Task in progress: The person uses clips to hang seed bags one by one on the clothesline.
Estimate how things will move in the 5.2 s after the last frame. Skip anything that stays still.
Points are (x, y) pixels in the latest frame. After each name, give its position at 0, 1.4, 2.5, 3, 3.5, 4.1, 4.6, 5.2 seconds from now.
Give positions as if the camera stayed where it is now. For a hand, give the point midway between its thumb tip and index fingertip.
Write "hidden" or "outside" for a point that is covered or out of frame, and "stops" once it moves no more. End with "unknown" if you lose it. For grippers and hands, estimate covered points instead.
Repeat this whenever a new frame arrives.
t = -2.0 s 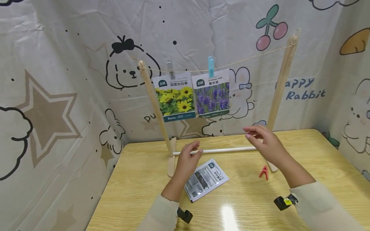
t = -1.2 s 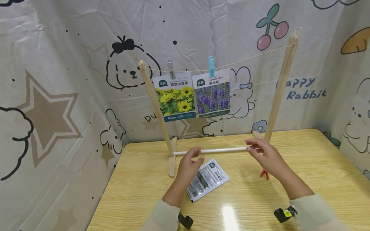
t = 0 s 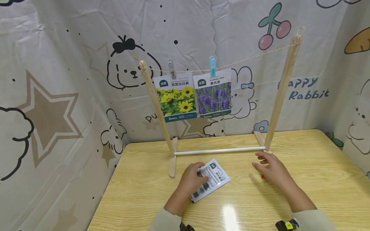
seed packet with purple perilla leaves: (208, 180) (207, 179) (204, 178) (204, 173) (203, 167) (201, 161) (197, 157) (197, 153)
red clothespin: (263, 176) (268, 171) (263, 170) (263, 170) (261, 167) (259, 163) (259, 161) (260, 159)
left hand: (206, 170) (209, 179) (206, 180) (207, 173) (205, 168) (200, 163) (196, 158) (193, 155)
right hand: (251, 157) (261, 170) (262, 171) (261, 169) (260, 166) (260, 162) (260, 161) (260, 158)

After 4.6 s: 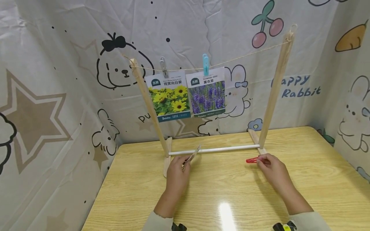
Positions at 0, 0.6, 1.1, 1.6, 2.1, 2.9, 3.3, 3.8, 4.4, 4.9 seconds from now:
seed packet with purple perilla leaves: (192, 157) (191, 154) (192, 155) (192, 156) (189, 155) (192, 155) (194, 154) (196, 153) (198, 151) (200, 149)
red clothespin: (253, 160) (254, 158) (255, 157) (255, 155) (256, 154) (258, 148) (258, 146) (259, 142) (262, 137) (263, 130)
left hand: (190, 158) (188, 156) (187, 155) (187, 155) (184, 153) (186, 153) (187, 152) (189, 151) (191, 150) (193, 148)
right hand: (254, 159) (254, 156) (254, 155) (255, 153) (256, 150) (258, 145) (258, 142) (260, 139) (263, 134) (264, 128)

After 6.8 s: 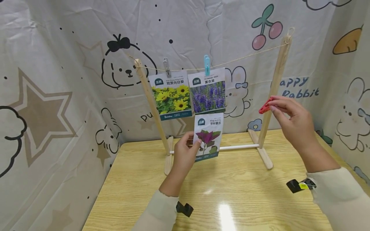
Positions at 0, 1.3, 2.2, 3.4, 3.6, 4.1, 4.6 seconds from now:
seed packet with purple perilla leaves: (208, 137) (214, 130) (218, 123) (223, 118) (223, 117) (224, 114) (227, 112)
red clothespin: (266, 107) (264, 87) (263, 74) (262, 55) (260, 53) (256, 49) (252, 47)
left hand: (199, 136) (205, 130) (208, 125) (213, 119) (213, 118) (214, 116) (217, 114)
right hand: (267, 106) (265, 86) (264, 73) (262, 53) (261, 50) (257, 46) (253, 43)

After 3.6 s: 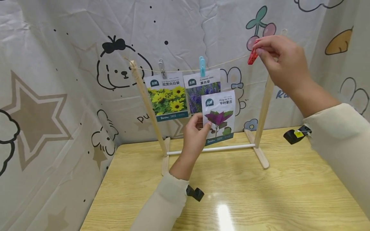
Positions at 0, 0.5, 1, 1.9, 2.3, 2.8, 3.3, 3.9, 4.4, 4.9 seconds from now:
seed packet with purple perilla leaves: (219, 117) (220, 114) (223, 113) (229, 106) (229, 103) (232, 100) (235, 97) stops
red clothespin: (254, 54) (250, 50) (246, 48) (241, 51) (239, 58) (238, 61) stops
left hand: (209, 119) (210, 116) (213, 115) (217, 108) (217, 105) (220, 102) (221, 100) (221, 98) (222, 98) (224, 101)
right hand: (254, 51) (251, 47) (247, 44) (243, 45) (240, 52) (238, 55) (239, 55) (238, 56) (237, 57) (235, 57)

